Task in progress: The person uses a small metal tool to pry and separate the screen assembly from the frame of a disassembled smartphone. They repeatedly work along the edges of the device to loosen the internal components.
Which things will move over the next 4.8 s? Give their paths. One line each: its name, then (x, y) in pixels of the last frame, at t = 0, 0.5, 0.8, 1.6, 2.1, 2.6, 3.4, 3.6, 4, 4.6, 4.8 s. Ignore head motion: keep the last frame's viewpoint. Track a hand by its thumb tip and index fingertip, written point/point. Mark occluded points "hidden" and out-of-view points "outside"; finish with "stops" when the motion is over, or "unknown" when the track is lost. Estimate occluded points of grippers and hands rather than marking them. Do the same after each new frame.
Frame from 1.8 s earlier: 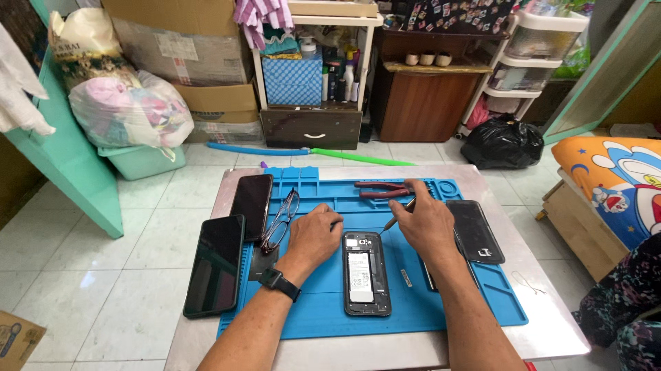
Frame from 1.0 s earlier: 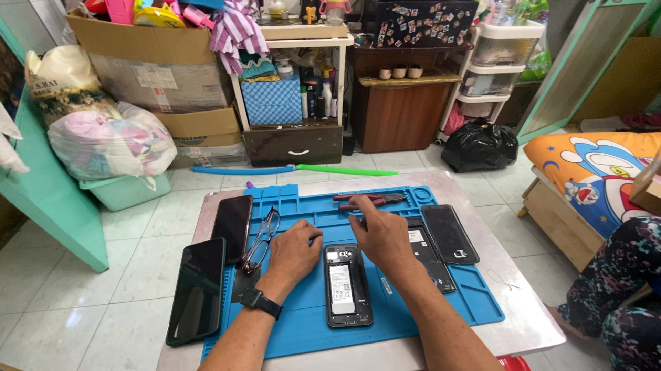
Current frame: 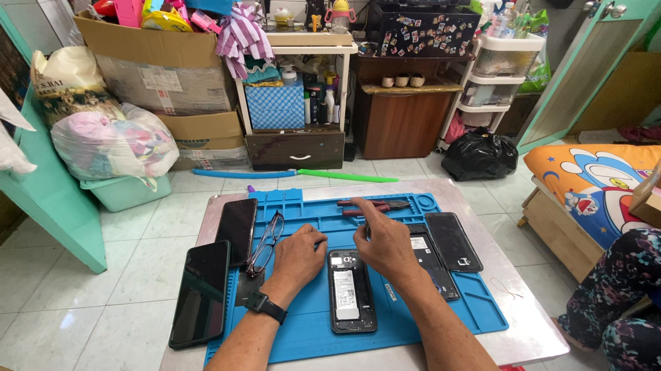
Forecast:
right hand: (364, 226)/(352, 200) (358, 231)/(343, 201) (363, 223)/(362, 199) (362, 233)/(348, 200) (370, 223)/(367, 199) (364, 226)/(362, 202) (358, 224)/(351, 211) (362, 221)/(352, 208) (371, 232)/(348, 217) (375, 228)/(354, 213) (375, 228)/(354, 214)

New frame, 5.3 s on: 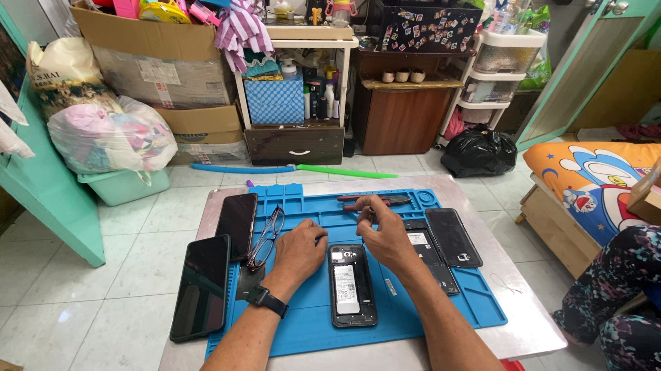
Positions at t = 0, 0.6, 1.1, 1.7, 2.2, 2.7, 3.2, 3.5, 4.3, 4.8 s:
right hand: (366, 222)/(354, 207) (359, 228)/(349, 200) (362, 226)/(351, 206) (371, 216)/(358, 195) (368, 220)/(365, 195) (366, 225)/(359, 195) (377, 219)/(356, 207) (375, 218)/(353, 208) (355, 219)/(348, 219) (355, 219)/(349, 214)

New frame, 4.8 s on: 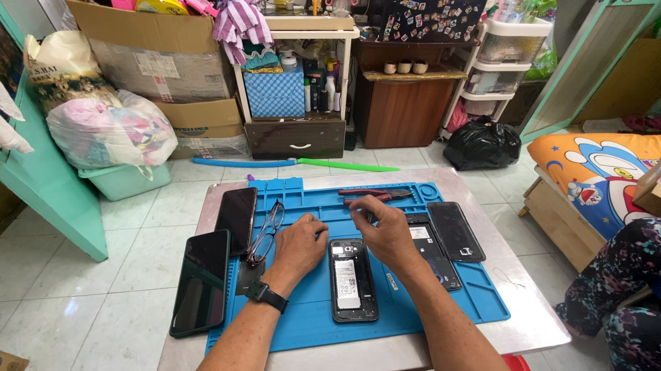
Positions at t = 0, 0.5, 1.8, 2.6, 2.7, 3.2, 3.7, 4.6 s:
right hand: (355, 213)/(349, 209) (362, 217)/(349, 202) (350, 222)/(347, 216) (360, 214)/(362, 221) (359, 217)/(353, 214) (364, 220)/(351, 210) (368, 220)/(351, 211) (360, 213)/(350, 195)

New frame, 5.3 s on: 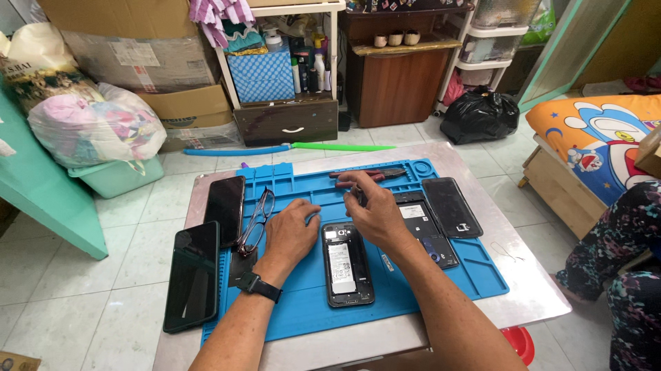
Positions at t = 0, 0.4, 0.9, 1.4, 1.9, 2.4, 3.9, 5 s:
left hand: (317, 215)/(321, 209) (316, 196)/(310, 193) (293, 198)/(299, 196) (298, 202)/(292, 224) (305, 209)/(310, 208) (311, 205)/(311, 210) (311, 215)/(313, 211) (310, 214)/(313, 211)
right hand: (348, 196)/(338, 176) (351, 190)/(342, 168) (353, 188)/(344, 168) (351, 189)/(346, 172) (359, 197)/(345, 176) (354, 190)/(354, 160) (356, 196)/(348, 176) (357, 196)/(351, 182)

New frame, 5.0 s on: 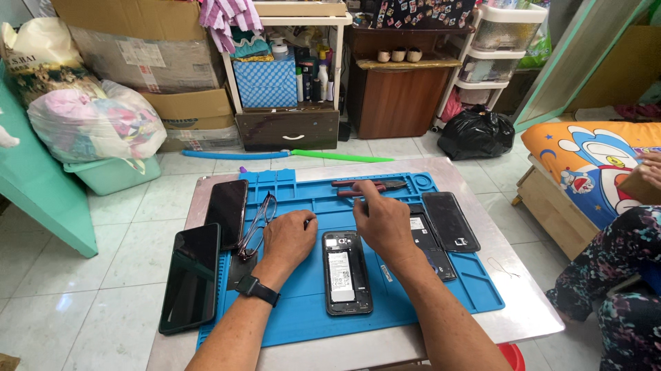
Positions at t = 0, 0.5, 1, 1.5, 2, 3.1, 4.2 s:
right hand: (361, 203)/(356, 189) (361, 208)/(353, 187) (354, 208)/(353, 178) (350, 215)/(351, 176) (360, 203)/(350, 174) (362, 205)/(361, 213) (357, 205)/(358, 208)

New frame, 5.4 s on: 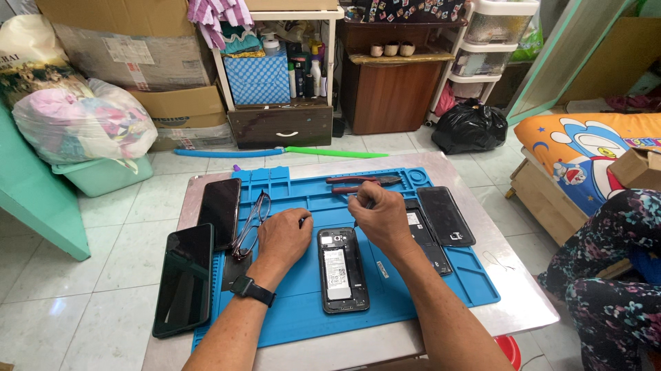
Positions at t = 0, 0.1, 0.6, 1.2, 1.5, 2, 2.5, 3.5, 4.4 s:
right hand: (354, 198)/(360, 209) (358, 199)/(363, 210) (354, 203)/(346, 183) (354, 204)/(346, 171) (351, 199)/(348, 174) (353, 203)/(344, 179) stops

